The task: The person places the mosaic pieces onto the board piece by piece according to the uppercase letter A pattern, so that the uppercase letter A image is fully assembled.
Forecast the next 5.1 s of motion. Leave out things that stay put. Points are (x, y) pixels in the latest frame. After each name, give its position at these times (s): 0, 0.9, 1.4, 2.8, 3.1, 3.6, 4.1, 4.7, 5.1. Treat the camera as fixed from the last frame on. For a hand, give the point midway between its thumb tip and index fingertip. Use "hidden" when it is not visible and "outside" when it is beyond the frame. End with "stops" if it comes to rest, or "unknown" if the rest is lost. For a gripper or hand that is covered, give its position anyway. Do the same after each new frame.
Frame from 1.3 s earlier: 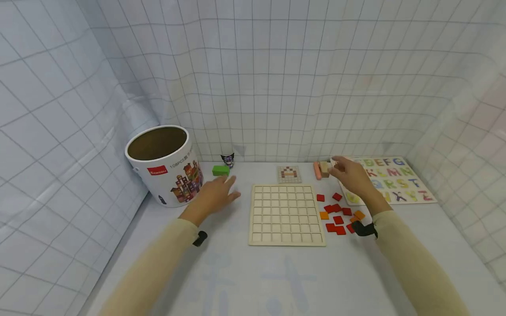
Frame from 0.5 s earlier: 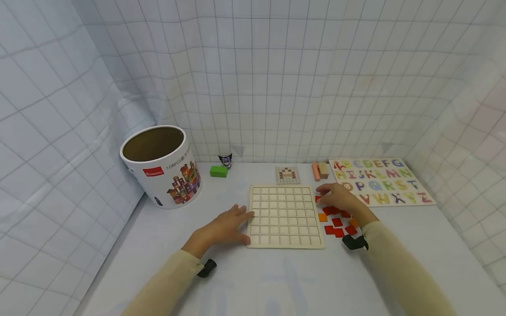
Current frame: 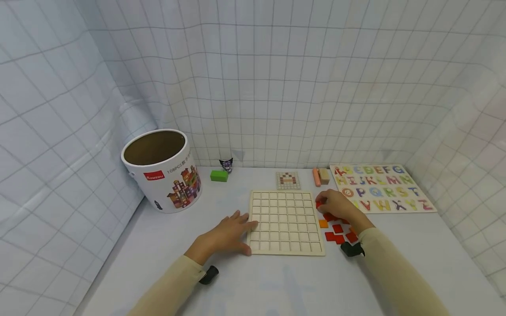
red square mosaic tile: (319, 204) (319, 196) (301, 191) (281, 194) stops
right hand: (308, 205) (306, 197) (292, 189) (272, 194) (272, 194) (282, 187) (332, 190) (325, 196) (324, 199)

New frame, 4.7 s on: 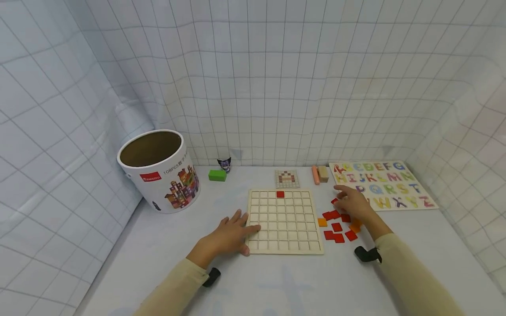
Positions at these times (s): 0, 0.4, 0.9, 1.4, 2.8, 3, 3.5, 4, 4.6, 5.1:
red square mosaic tile: (335, 202) (335, 202) (337, 199) (332, 193) (295, 204) (294, 204) (291, 200) stops
right hand: (325, 194) (323, 198) (321, 201) (319, 195) (286, 205) (285, 205) (282, 201) (280, 201) (292, 188) (349, 208)

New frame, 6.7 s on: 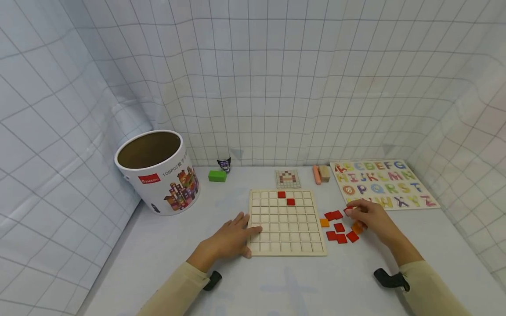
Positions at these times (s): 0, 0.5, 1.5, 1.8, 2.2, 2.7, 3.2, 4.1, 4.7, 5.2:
red square mosaic tile: (349, 208) (324, 201) (300, 209) stops
red square mosaic tile: (337, 215) (337, 215) (337, 215) (337, 215) (337, 215) (337, 214) (344, 212) (312, 208) (302, 217) (302, 218)
right hand: (337, 208) (315, 201) (291, 210) (309, 202) (333, 210) (330, 215) (333, 210) (304, 207) (294, 217) (308, 204)

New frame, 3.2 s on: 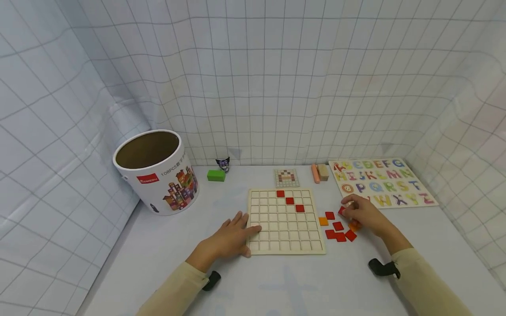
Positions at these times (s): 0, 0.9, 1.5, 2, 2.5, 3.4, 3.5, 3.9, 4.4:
red square mosaic tile: (342, 211) (311, 207) (301, 216) stops
red square mosaic tile: (330, 215) (330, 215) (330, 215) (330, 215) (329, 216) (333, 207) (333, 207) (328, 206) (315, 211)
right hand: (332, 209) (303, 206) (293, 216) (307, 203) (318, 212) (320, 208) (320, 207) (317, 206) (306, 212)

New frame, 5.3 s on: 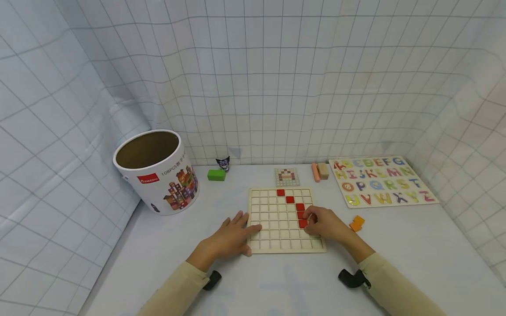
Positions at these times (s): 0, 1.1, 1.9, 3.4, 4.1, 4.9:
red square mosaic tile: (351, 234) (351, 234) (351, 234) (272, 199) stops
right hand: (297, 225) (346, 224) (340, 235) (264, 199) (283, 196) (326, 225)

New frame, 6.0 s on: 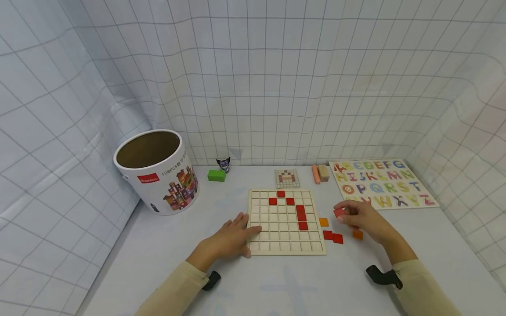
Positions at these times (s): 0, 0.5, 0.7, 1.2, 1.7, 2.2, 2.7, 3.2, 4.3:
red square mosaic tile: (340, 212) (324, 200) (312, 199) (277, 202) (267, 205) (265, 207) stops
right hand: (327, 214) (313, 200) (302, 199) (268, 203) (256, 206) (255, 210) (269, 206) (329, 222) (330, 234)

